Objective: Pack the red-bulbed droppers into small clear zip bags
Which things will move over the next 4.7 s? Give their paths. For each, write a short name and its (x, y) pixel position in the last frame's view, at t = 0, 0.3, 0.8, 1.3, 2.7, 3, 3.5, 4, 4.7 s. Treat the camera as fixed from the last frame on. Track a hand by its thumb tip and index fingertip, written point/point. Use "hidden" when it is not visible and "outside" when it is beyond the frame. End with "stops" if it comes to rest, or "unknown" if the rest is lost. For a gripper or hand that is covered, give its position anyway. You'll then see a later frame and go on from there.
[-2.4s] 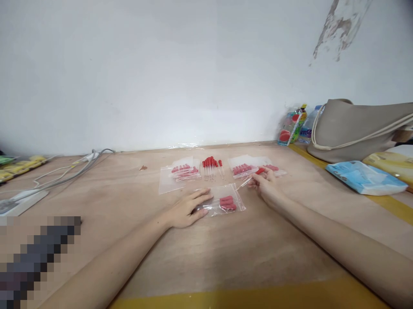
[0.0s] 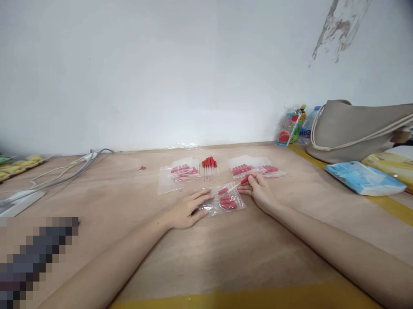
clear zip bag: (222, 199) (222, 199) (221, 200) (222, 201) (236, 168) stops
clear zip bag: (169, 180) (169, 180) (169, 180) (169, 180) (170, 178) (160, 159) (213, 204) (220, 200) (216, 200)
red-bulbed dropper: (239, 184) (232, 191) (221, 193) hidden hidden hidden hidden hidden hidden
left hand: (207, 212)/(215, 197) (207, 212)/(215, 197) (207, 212)/(215, 196) (208, 212)/(218, 198) (165, 182)/(167, 186) (150, 165)/(152, 160) (196, 199)/(204, 190) (210, 210)/(215, 195) (206, 211)/(213, 198)
right hand: (244, 177)/(247, 177) (238, 189)/(236, 188) (234, 190)/(237, 185) (229, 191)/(232, 193) (242, 167)/(247, 162) (236, 171)/(235, 171) (227, 174)/(227, 177) (217, 170)/(220, 171) (238, 167)/(239, 159)

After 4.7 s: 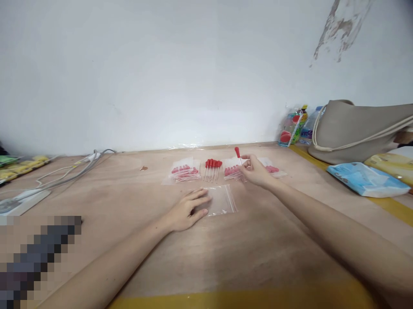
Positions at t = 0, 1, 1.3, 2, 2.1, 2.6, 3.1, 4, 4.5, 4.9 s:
red-bulbed dropper: (240, 160) (243, 181) (237, 185) (226, 195) (224, 195) (225, 196) (218, 199) (220, 201) stops
right hand: (239, 168)/(240, 159) (240, 178)/(250, 173) (236, 184)/(244, 181) (232, 197)/(230, 193) (232, 196)/(230, 193) (232, 196)/(232, 194) (229, 198)/(231, 195) (231, 198)/(234, 199) (234, 201)/(235, 199) (230, 195)/(229, 197)

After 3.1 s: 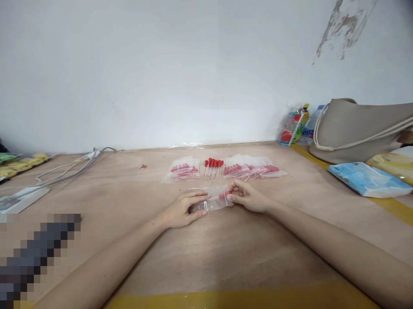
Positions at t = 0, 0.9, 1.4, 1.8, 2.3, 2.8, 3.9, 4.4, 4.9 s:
red-bulbed dropper: (217, 198) (220, 200) (220, 202) (220, 201) (220, 206) stops
red-bulbed dropper: hidden hidden hidden hidden (220, 168) (220, 168) (250, 177) (227, 198) (223, 197)
right hand: (228, 197)/(231, 194) (230, 197)/(234, 199) (234, 200)/(235, 198) (230, 194)/(229, 196) (235, 193)/(239, 196) (226, 163)/(225, 166) (250, 172)/(256, 172) (236, 197)/(238, 197) (235, 195)/(235, 193)

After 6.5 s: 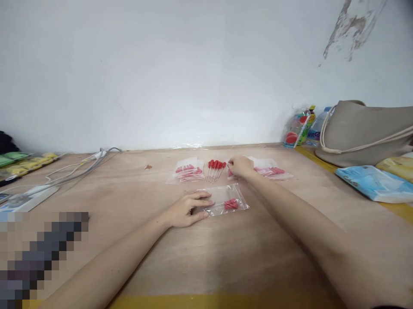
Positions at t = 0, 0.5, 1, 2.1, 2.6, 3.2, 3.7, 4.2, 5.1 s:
red-bulbed dropper: (222, 169) (225, 164) (255, 177) (226, 201) (226, 201) (226, 201) hidden hidden hidden
red-bulbed dropper: hidden hidden hidden hidden (220, 167) (228, 165) (249, 181) (229, 196) (222, 194)
right hand: (229, 164)/(229, 166) (227, 159)/(227, 160) (257, 169)/(263, 170) (238, 192)/(241, 198) (219, 163)/(221, 166) (232, 155)/(231, 156) (255, 171)/(259, 174) (239, 195)/(239, 190) (219, 168)/(221, 168)

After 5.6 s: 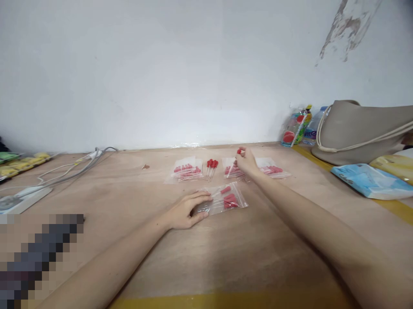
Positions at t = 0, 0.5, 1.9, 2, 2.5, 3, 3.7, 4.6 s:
clear zip bag: (223, 198) (223, 198) (222, 198) (223, 198) (246, 165) (237, 166) (234, 166) hidden
clear zip bag: hidden (174, 175) (174, 175) (174, 175) (174, 175) (175, 174) (168, 151) (215, 199)
red-bulbed dropper: (236, 159) (244, 182) (220, 191) (221, 192) hidden hidden hidden hidden
left hand: (207, 214)/(215, 199) (206, 214)/(214, 198) (207, 214)/(215, 197) (207, 215)/(214, 197) (169, 177)/(167, 174) (172, 178)/(170, 180) (161, 163)/(165, 157) (211, 209)/(215, 198)
right hand: (236, 156)/(237, 150) (247, 176)/(253, 173) (232, 185)/(231, 183) (230, 192)/(228, 188) (250, 158)/(250, 161) (232, 168)/(236, 169) (235, 164)/(244, 167) (216, 160)/(215, 161)

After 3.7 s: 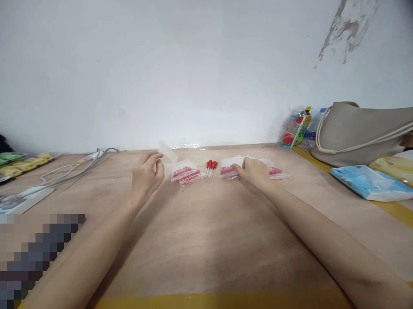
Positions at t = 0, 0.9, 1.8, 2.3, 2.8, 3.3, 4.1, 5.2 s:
clear zip bag: (167, 153) (214, 200) (215, 200) (214, 200) (218, 199) (220, 200) (219, 202) (216, 202)
red-bulbed dropper: (214, 169) (216, 165) (240, 185) (225, 196) (222, 203) (219, 207) stops
red-bulbed dropper: hidden hidden (215, 170) (215, 170) (215, 170) (215, 170) (246, 172) (226, 200)
left hand: (161, 164)/(165, 158) (210, 210)/(214, 199) (210, 209)/(213, 196) (210, 207)/(214, 193) (203, 213)/(209, 199) (201, 214)/(207, 205) (200, 216)/(206, 206) (201, 215)/(206, 197)
right hand: (235, 165)/(243, 168) (216, 162)/(215, 163) (246, 175)/(249, 176) (233, 199)/(235, 194) (232, 201)/(233, 203) (224, 169)/(222, 172) (249, 157)/(253, 160) (234, 198)/(234, 196)

